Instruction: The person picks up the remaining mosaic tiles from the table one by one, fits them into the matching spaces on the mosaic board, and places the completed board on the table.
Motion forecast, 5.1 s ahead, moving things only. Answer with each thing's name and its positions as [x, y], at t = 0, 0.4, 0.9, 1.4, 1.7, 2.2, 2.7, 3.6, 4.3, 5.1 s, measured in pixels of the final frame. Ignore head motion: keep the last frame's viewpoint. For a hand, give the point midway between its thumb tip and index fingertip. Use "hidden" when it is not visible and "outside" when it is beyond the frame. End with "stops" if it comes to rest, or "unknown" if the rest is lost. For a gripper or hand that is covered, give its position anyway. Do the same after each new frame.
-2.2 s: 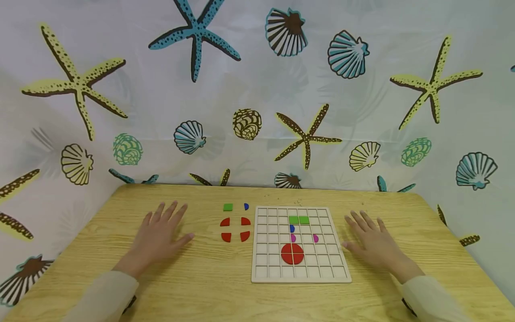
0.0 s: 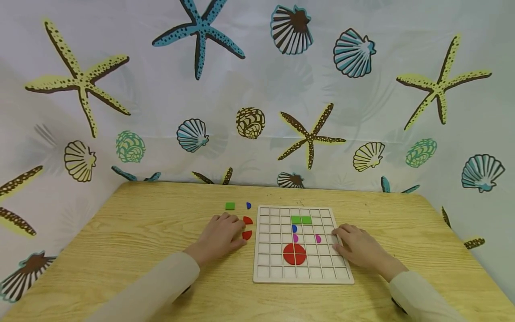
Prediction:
red quarter-circle tile: [247, 235] [248, 234] [249, 234] [257, 232] [267, 237] [285, 245] [303, 252] [324, 258] stops
left hand: [233, 228] [234, 228] [235, 228] [243, 228] [252, 231] [268, 237] [284, 244] [302, 251] stops

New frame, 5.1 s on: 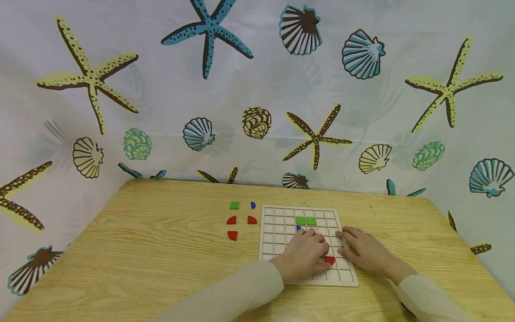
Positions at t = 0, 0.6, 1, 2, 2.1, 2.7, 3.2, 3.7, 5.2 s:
red quarter-circle tile: [233, 235] [233, 235] [233, 235] [233, 235] [233, 235] [233, 235] [232, 236] [234, 235] [281, 248]
left hand: [307, 250] [294, 242] [279, 239] [230, 229] [228, 228] [224, 229] [225, 230] [226, 230] [269, 242]

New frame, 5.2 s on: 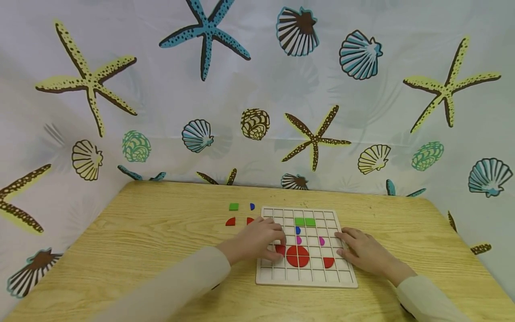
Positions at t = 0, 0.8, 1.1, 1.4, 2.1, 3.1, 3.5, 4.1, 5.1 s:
red quarter-circle tile: [280, 250] [310, 256] [316, 257] [317, 259] stops
left hand: [268, 243] [295, 249] [300, 249] [301, 250] [300, 252] [299, 251] [291, 247] [269, 236] [227, 216]

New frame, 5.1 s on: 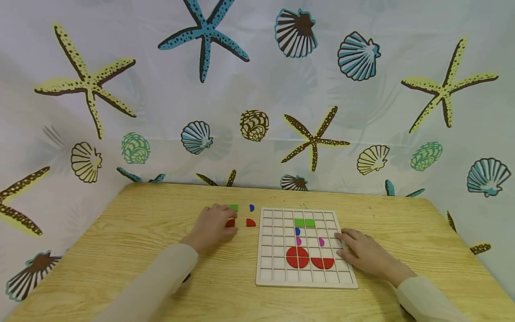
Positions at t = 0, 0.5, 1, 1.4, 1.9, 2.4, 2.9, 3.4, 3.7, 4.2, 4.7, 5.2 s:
red quarter-circle tile: [230, 223] [230, 223] [231, 223] [231, 223] [233, 221] [248, 223] [268, 231] [290, 238] [300, 243] [312, 249] [315, 251] [315, 252]
left hand: [227, 217] [222, 217] [222, 218] [222, 218] [224, 216] [237, 218] [256, 224] [274, 231] [284, 235] [295, 240] stops

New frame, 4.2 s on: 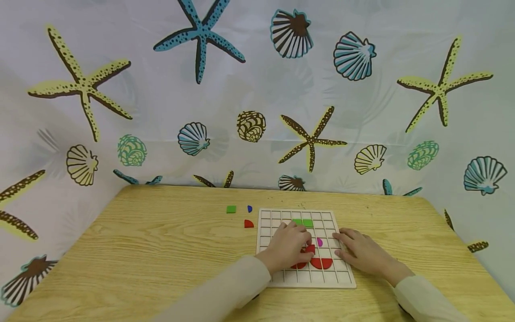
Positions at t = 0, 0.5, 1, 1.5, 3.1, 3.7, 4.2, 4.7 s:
left hand: [293, 241] [294, 243] [294, 244] [294, 246] [267, 227] [244, 216] [237, 216] [236, 218]

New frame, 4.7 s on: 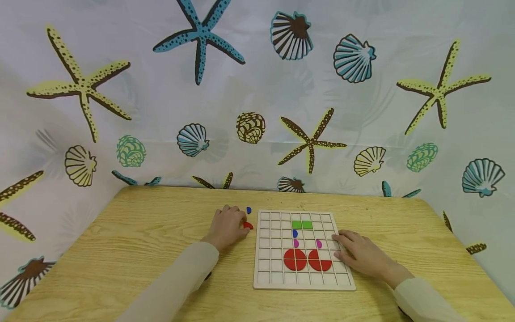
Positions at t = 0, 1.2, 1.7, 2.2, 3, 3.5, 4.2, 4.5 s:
red quarter-circle tile: [248, 225] [266, 227] [288, 238] [308, 244] [325, 252] stops
left hand: [236, 220] [251, 221] [272, 231] [290, 235] [304, 243] stops

